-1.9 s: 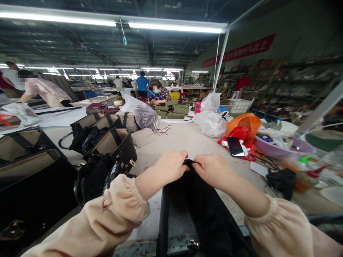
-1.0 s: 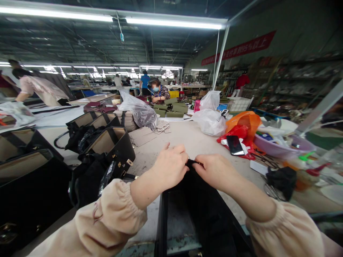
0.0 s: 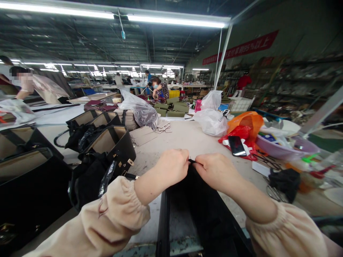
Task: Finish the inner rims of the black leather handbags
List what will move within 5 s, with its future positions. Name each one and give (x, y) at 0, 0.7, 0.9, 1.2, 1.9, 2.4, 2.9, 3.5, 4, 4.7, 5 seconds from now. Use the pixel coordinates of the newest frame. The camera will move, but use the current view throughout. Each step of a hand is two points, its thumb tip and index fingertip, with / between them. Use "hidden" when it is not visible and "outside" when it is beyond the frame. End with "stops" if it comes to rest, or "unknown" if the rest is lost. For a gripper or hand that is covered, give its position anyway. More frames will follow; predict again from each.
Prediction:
left hand: (188, 161)/(186, 162) (186, 159)/(186, 163) (183, 164)/(186, 157) (179, 169)/(174, 166) (181, 165)/(175, 166) (182, 166)/(180, 163) (181, 163)/(181, 165) (180, 161)/(179, 163) (180, 160)/(179, 163) (178, 162)/(178, 159) (172, 169)/(170, 157)
right hand: (197, 162)/(201, 170) (193, 162)/(192, 166) (193, 161)/(193, 165) (193, 161)/(194, 165) (193, 161)/(194, 166) (193, 160)/(195, 165) (194, 161)/(196, 166) (194, 161)/(195, 166) (189, 161)/(193, 166) (187, 159)/(189, 164) (189, 159)/(191, 163)

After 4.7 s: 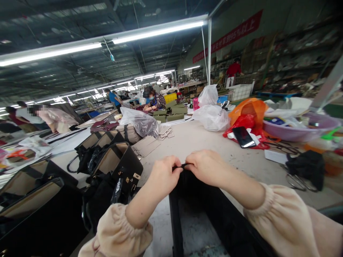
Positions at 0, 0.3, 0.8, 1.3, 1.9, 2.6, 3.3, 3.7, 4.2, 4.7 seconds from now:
black leather handbag: (212, 213) (210, 211) (208, 211) (208, 210) (207, 209) (205, 222) (201, 218) (206, 216) (207, 215) (212, 226)
left hand: (179, 169)/(179, 167) (174, 178)/(171, 165) (173, 171)/(165, 176) (171, 169)/(165, 176) (170, 167)/(166, 173) (170, 166)/(166, 172) (172, 166)/(175, 164) (173, 166)/(175, 167) (176, 166)/(179, 162) (177, 163)/(177, 163)
right hand: (188, 165)/(192, 169) (189, 164)/(193, 168) (189, 164)/(193, 168) (187, 164)/(192, 168) (187, 164)/(191, 168) (178, 166)/(181, 166) (179, 163)/(181, 165) (184, 167)/(183, 166) (192, 173)/(191, 153) outside/(242, 229)

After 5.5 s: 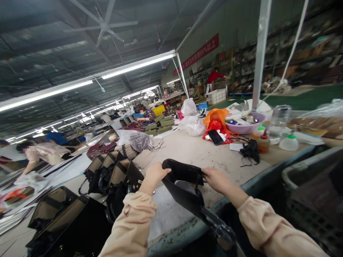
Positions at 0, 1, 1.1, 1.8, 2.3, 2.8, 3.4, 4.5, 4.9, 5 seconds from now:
black leather handbag: (186, 191) (183, 191) (182, 190) (180, 184) (179, 182) (178, 181) (178, 182) (174, 178) (172, 181) (173, 182)
left hand: (168, 168)/(162, 170) (167, 164)/(164, 168) (167, 164)/(165, 168) (168, 163)/(166, 161) (171, 158)/(174, 159) (169, 158)/(170, 160) (168, 157)/(169, 161) (162, 167)/(155, 164) (162, 168)/(160, 170) (162, 167)/(159, 171)
right hand: (204, 175)/(199, 174) (172, 159)/(178, 161) (171, 159)/(176, 160) (179, 161)/(181, 160) (184, 160)/(187, 163) (188, 160)/(188, 161) (192, 160)/(195, 164) (183, 168)/(187, 167) (166, 163)/(160, 154) (164, 163)/(159, 157)

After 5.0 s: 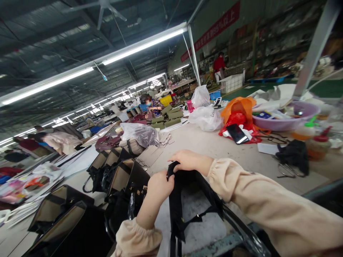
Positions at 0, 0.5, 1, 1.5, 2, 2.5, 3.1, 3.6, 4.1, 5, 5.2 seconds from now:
black leather handbag: (186, 196) (187, 194) (189, 193) (192, 190) (194, 187) (186, 181) (185, 180) (183, 184) stops
left hand: (172, 175)/(168, 179) (171, 170)/(168, 176) (171, 169)/(169, 176) (173, 165)/(169, 171) (172, 164)/(170, 169) (173, 164)/(173, 166) (175, 163)/(172, 170) (170, 167)/(165, 175) (171, 166)/(166, 174) (172, 168)/(165, 179) (170, 167)/(166, 178)
right hand: (174, 170)/(168, 161) (171, 166)/(171, 168) (175, 167)/(172, 162) (182, 164)/(177, 159) (184, 162)/(178, 159) (195, 167)/(190, 158) (199, 170)/(194, 158) (198, 175)/(192, 161) (197, 175)/(190, 161) (197, 176)/(190, 163) (196, 177)/(190, 163)

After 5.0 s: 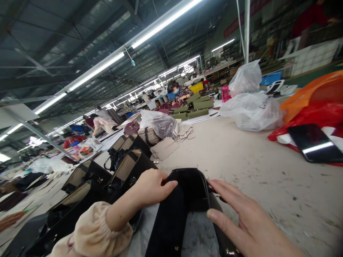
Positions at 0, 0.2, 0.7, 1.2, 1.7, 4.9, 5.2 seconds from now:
black leather handbag: (183, 211) (184, 211) (182, 209) (183, 211) (186, 210) hidden outside
left hand: (175, 178)/(163, 189) (175, 175)/(166, 187) (177, 172)/(167, 180) (176, 171)/(167, 179) (182, 170)/(177, 176) unknown

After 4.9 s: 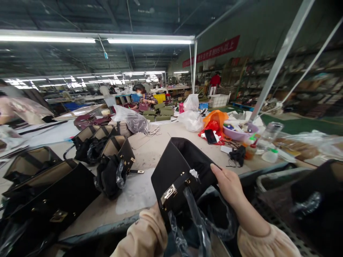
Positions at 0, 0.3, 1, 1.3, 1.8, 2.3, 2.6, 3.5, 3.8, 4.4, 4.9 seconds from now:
black leather handbag: (182, 178) (180, 178) (172, 172) (165, 171) (158, 168) (163, 168) (170, 169) (170, 168) (171, 169) (165, 166) (174, 169)
right hand: (213, 165)/(212, 177) (200, 171)/(199, 176) (184, 177)/(185, 171) (175, 183)/(177, 172) (163, 183)/(163, 169) (168, 175)/(168, 177) (204, 161)/(208, 160) (178, 170)/(179, 175) (187, 163)/(188, 155) (168, 170)/(170, 174) (197, 160)/(201, 156)

